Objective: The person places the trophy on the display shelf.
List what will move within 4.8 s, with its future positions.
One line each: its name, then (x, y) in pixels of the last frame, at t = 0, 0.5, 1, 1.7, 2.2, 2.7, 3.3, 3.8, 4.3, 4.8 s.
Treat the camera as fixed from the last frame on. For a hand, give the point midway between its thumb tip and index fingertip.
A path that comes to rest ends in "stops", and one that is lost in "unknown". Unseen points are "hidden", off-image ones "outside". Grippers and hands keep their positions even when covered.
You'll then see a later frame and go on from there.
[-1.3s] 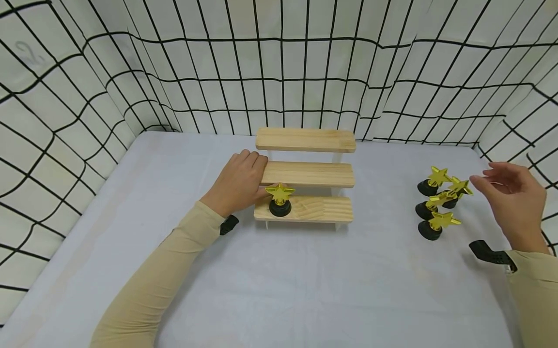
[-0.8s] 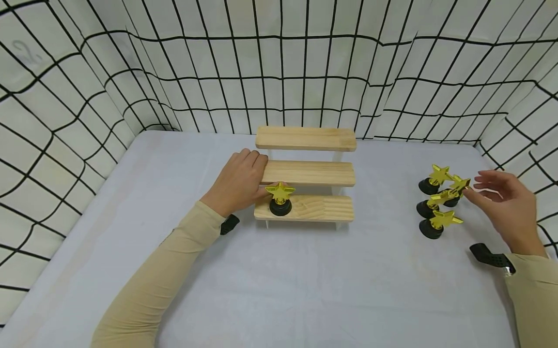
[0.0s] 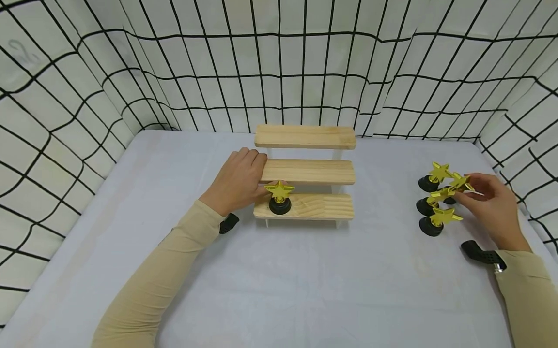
gold star trophy with black base: (455, 189) (455, 189) (455, 188) (457, 188) (457, 188) (458, 189) (463, 185) (479, 177) (487, 165) (468, 159)
right hand: (445, 185) (438, 188) (439, 189) (439, 190) (439, 190) (439, 189) (444, 187) (461, 179) (469, 164) (450, 163)

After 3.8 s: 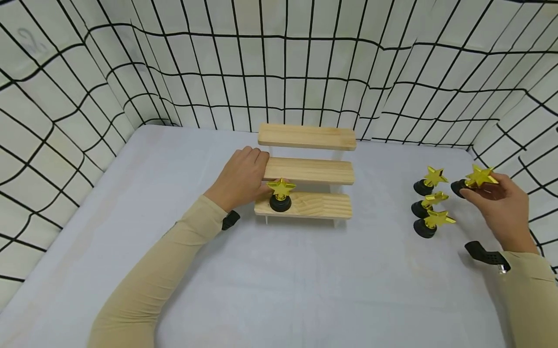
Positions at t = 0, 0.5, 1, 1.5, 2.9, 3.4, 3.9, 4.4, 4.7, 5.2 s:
gold star trophy with black base: (472, 182) (480, 170) (463, 163) (440, 167) (383, 189) (365, 195) (353, 199) (347, 199) (343, 199) (337, 201)
right hand: (455, 183) (463, 169) (446, 167) (426, 172) (373, 195) (356, 201) (343, 202) (336, 204) (333, 203) (328, 205)

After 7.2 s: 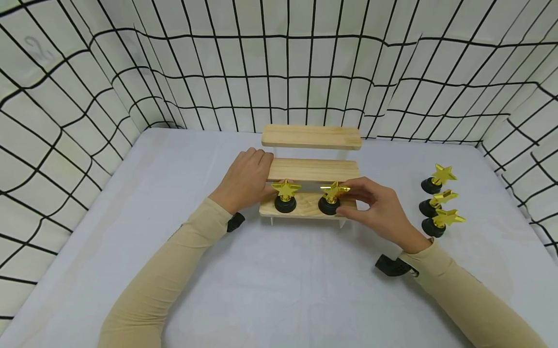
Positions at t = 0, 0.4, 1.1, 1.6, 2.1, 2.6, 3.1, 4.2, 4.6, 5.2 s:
right hand: (328, 201) (343, 200) (382, 188) (419, 173) (449, 158) (463, 157) (458, 165) (433, 176) (429, 176) (424, 180)

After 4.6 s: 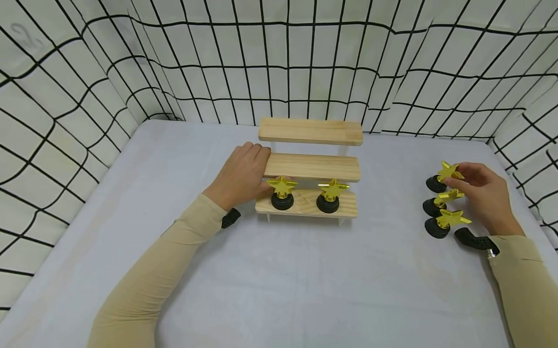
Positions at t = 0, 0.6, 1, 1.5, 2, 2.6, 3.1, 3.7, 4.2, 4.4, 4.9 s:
gold star trophy with black base: (444, 177) (444, 177) (445, 176) (447, 177) (447, 177) (449, 177) (467, 170) (493, 152) (487, 142) (482, 138) (450, 134)
right hand: (435, 174) (430, 178) (429, 180) (428, 180) (429, 180) (431, 180) (447, 172) (469, 153) (469, 143) (463, 139) (432, 138)

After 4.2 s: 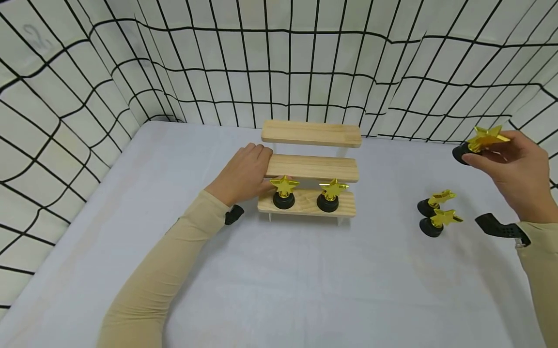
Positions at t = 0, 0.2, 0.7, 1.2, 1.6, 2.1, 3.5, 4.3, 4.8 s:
gold star trophy with black base: (477, 145) (473, 140) (444, 136) (412, 140) (395, 143) (379, 143) (329, 143) (306, 147) (298, 150)
right hand: (460, 146) (454, 142) (426, 141) (396, 145) (379, 147) (363, 148) (315, 149) (293, 153) (285, 155)

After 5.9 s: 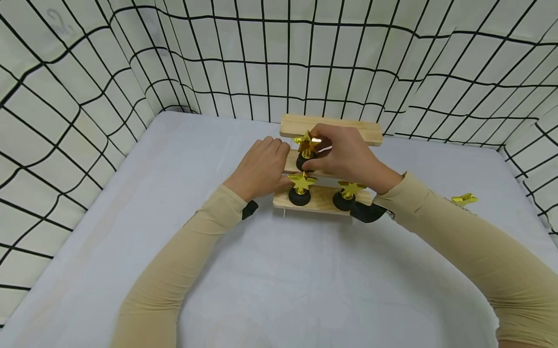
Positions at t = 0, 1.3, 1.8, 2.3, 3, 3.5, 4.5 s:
right hand: (294, 158) (301, 150) (323, 143) (353, 131) (407, 128) (437, 141) (466, 171)

